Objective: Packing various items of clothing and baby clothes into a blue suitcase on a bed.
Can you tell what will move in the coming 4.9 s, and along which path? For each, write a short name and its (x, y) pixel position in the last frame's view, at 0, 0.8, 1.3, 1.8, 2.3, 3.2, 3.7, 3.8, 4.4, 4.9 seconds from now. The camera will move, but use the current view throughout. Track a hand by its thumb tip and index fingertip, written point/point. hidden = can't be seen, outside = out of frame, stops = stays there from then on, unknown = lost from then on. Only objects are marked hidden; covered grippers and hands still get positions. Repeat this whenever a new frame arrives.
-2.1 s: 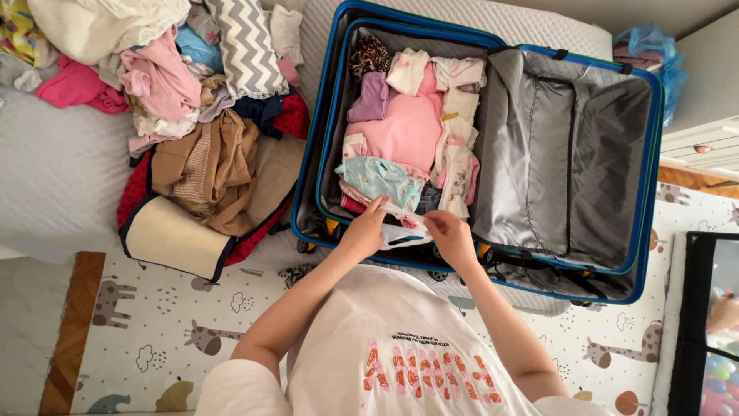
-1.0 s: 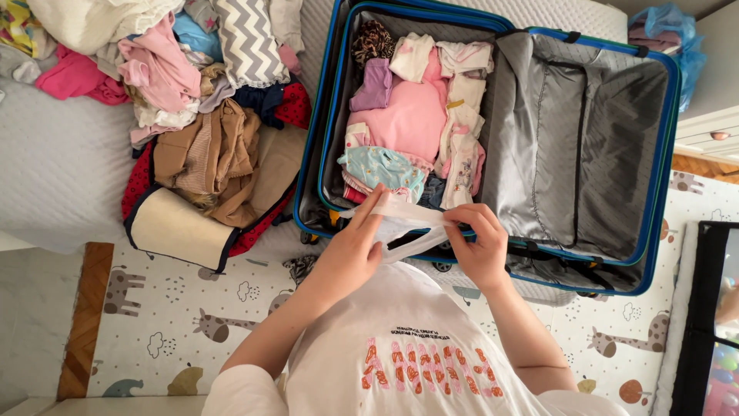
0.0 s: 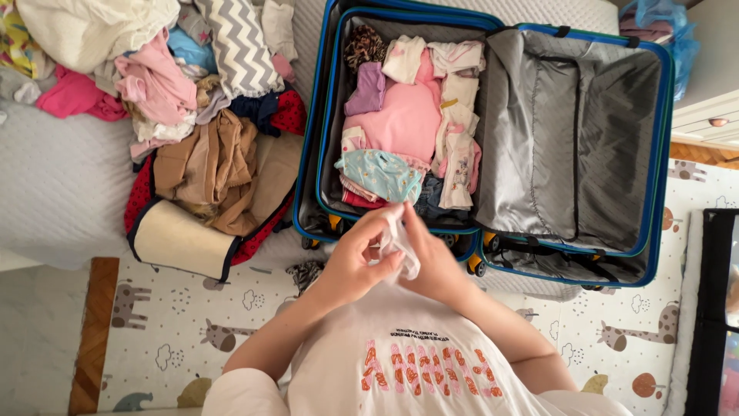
small white plastic bag: (396, 243) (405, 221) (428, 208) (456, 265) (395, 258) hidden hidden hidden hidden hidden
cream knitted blanket with bow: (90, 25) (90, 25) (90, 25) (90, 25) (90, 25) (90, 25) (90, 25) (90, 25) (90, 25) outside
left hand: (397, 258)/(403, 213) (381, 246)/(390, 232) (411, 236)/(417, 225) (341, 213)/(321, 209) (341, 178)/(328, 166) (326, 189)/(318, 181) (314, 239)/(310, 224) (299, 247)/(297, 233) (231, 225)/(231, 202) (176, 92)/(175, 63)
right hand: (385, 276)/(406, 204) (424, 196)/(421, 186) (425, 212)/(416, 203) (463, 260)/(463, 253) (400, 268)/(408, 247) (426, 258)/(428, 250) (383, 236)/(379, 227) (372, 238)/(365, 231) (273, 250)/(268, 241) (238, 221)/(234, 214)

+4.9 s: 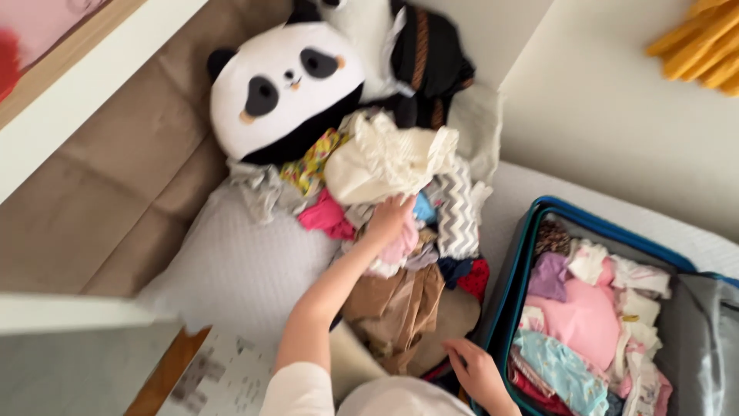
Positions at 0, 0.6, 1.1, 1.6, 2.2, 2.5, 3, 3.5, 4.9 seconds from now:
cream knitted blanket with bow: (381, 162) (387, 190) (413, 256) (428, 280) (422, 277) (433, 296) (428, 343) outside outside
left hand: (402, 215)/(413, 196) (402, 248)/(399, 237) (427, 349)/(413, 336) (380, 261)/(362, 238) (389, 253)/(387, 246) (410, 317)/(427, 309) (404, 330)/(432, 318) (510, 303)/(519, 292) (494, 207)/(500, 198)
right hand: (450, 352)/(446, 343) (462, 327)/(461, 321) (474, 303)/(469, 298) (489, 353)/(486, 343) (474, 352)/(480, 326) (461, 302)/(448, 264) (486, 352)/(493, 333) outside/(671, 399) outside

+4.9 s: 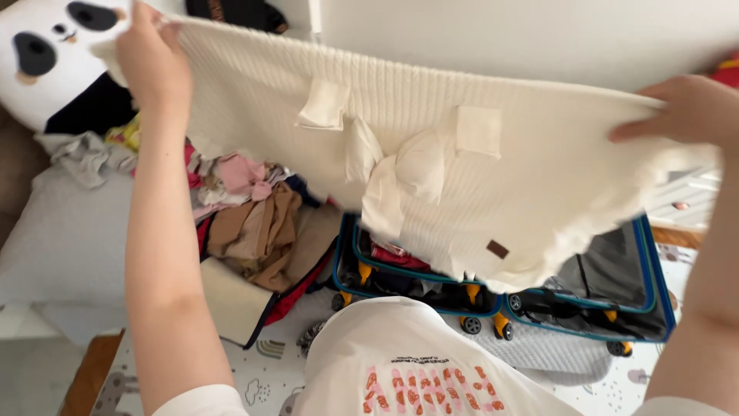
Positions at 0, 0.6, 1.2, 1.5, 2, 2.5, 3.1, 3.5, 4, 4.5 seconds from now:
cream knitted blanket with bow: (427, 162) (380, 92) (367, 219) (364, 218) (368, 184) (374, 176) (406, 156) (413, 119) (423, 130) (408, 154)
left hand: (161, 26)/(157, 15) (158, 25)/outside (234, 258)/(239, 256) (238, 259)/(240, 259) (385, 223)/(388, 194) (373, 207)/(370, 158) (336, 203)/(335, 175) (290, 101)/(302, 101) (313, 50)/(294, 43) (287, 64)/(274, 68)
right hand: (618, 138)/(628, 114) (692, 154)/(688, 149) (496, 293)/(489, 284) (487, 274)/(490, 263) (402, 219)/(396, 208) (393, 209)/(388, 203) (472, 104)/(473, 90) (543, 38)/(556, 19) (608, 44)/(630, 27) (593, 148)/(596, 117)

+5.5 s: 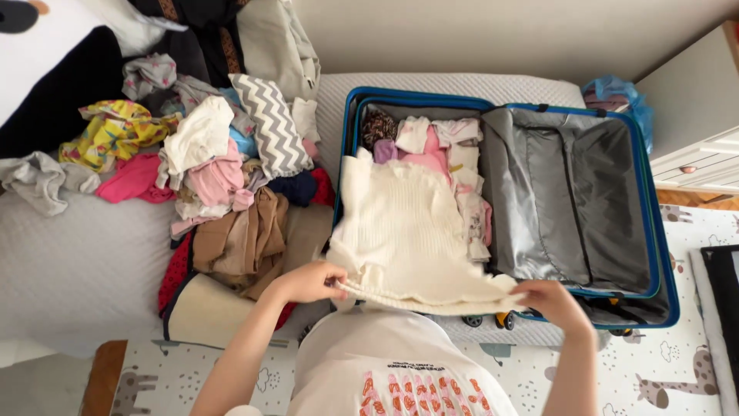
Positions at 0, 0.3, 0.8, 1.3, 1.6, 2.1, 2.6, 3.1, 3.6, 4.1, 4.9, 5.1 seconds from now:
cream knitted blanket with bow: (406, 237) (413, 226) (412, 204) (414, 203) (412, 198) (443, 133) (436, 170) (438, 167) (440, 158) stops
left hand: (345, 295)/(333, 287) (352, 235)/(336, 231) (352, 213)/(343, 195) (373, 248)/(386, 221) (375, 241)/(374, 219) (403, 129)/(409, 107) (405, 216)/(420, 207) (387, 224)/(401, 204) (367, 256)/(370, 237) (356, 273)/(356, 260) (289, 182)/(275, 184) (293, 171)/(268, 181)
right hand: (520, 301)/(512, 292) (503, 243)/(500, 234) (442, 238)/(441, 223) (440, 247)/(435, 235) (448, 225)/(445, 207) (503, 134)/(503, 116) (477, 215)/(485, 209) (470, 224)/(480, 221) (474, 225)/(490, 210) (428, 251)/(427, 232) (415, 260)/(410, 257) (425, 284)/(421, 281)

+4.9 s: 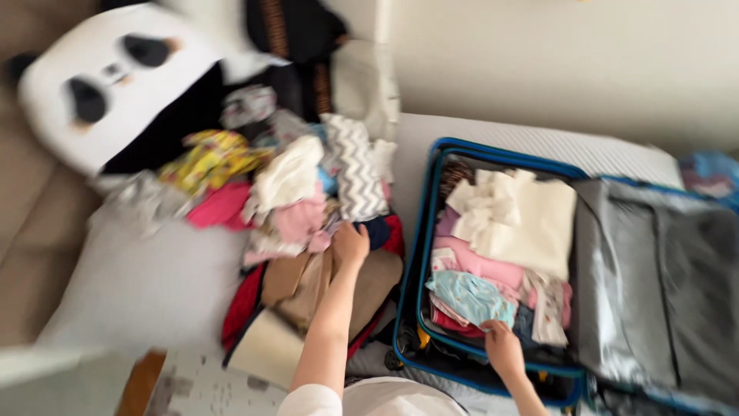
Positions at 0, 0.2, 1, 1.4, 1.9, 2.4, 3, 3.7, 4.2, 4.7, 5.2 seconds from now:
gray chevron pillow: (356, 170) (349, 169) (426, 245) (501, 320) (506, 310) (499, 313) (502, 311) (514, 319) stops
blue deflated swim ring: (327, 180) (327, 180) (327, 180) (327, 180) (327, 180) (327, 180) (327, 180) (327, 180) (327, 180) (327, 180) (329, 163)
white baby garment: (286, 176) (286, 176) (286, 176) (286, 176) (286, 176) (286, 176) (286, 176) (286, 176) (286, 176) (267, 178) (248, 188)
light pink baby garment: (299, 220) (299, 220) (299, 220) (299, 220) (299, 220) (299, 220) (299, 220) (299, 220) (299, 220) (265, 221) (257, 230)
left hand: (362, 224)/(348, 224) (364, 211)/(338, 217) (387, 261)/(391, 252) (466, 299)/(470, 292) (485, 328)/(472, 288) (476, 335)/(467, 291) (444, 351)/(434, 330) (361, 265)/(354, 250) (336, 188)/(342, 181) (321, 194)/(318, 195) (335, 169)/(330, 177)
right hand: (489, 330)/(484, 324) (499, 358)/(494, 352) (523, 361)/(529, 353) (549, 329)/(558, 322) (507, 336)/(525, 295) (498, 344)/(516, 301) (518, 337)/(528, 300) (438, 315)/(435, 310) (420, 310)/(418, 303) (399, 293)/(396, 287) (424, 307)/(422, 301)

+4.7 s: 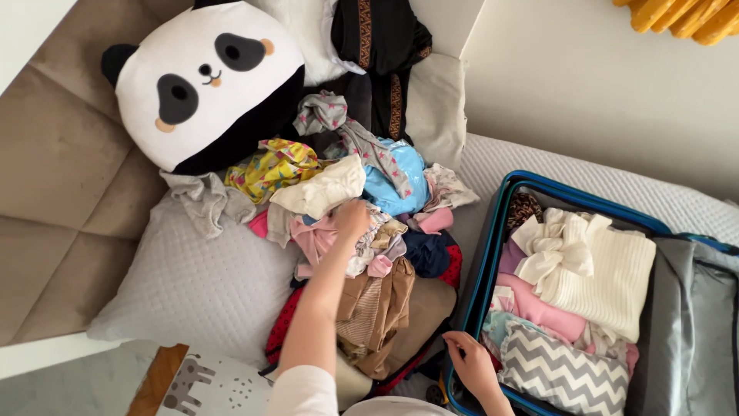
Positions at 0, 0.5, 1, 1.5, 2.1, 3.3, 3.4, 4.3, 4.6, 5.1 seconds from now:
blue deflated swim ring: (395, 178) (390, 185) (479, 295) (510, 357) (549, 389) outside outside (526, 336) (517, 332) (509, 323)
white baby garment: (321, 191) (302, 206) stops
light pink baby garment: (312, 237) (306, 255) stops
left hand: (367, 209)/(363, 208) (386, 184)/(377, 190) (440, 355)/(438, 346) (445, 385)/(452, 383) (476, 369)/(459, 348) outside outside (481, 357)/(483, 344) (481, 362)/(477, 328) (463, 372)/(471, 332)
right hand: (450, 342)/(447, 335) (472, 359)/(470, 352) (533, 319)/(484, 292) (572, 363)/(540, 339) (569, 391)/(575, 371) outside outside (541, 343)/(561, 329) (497, 345)/(519, 316) (486, 345)/(512, 321)

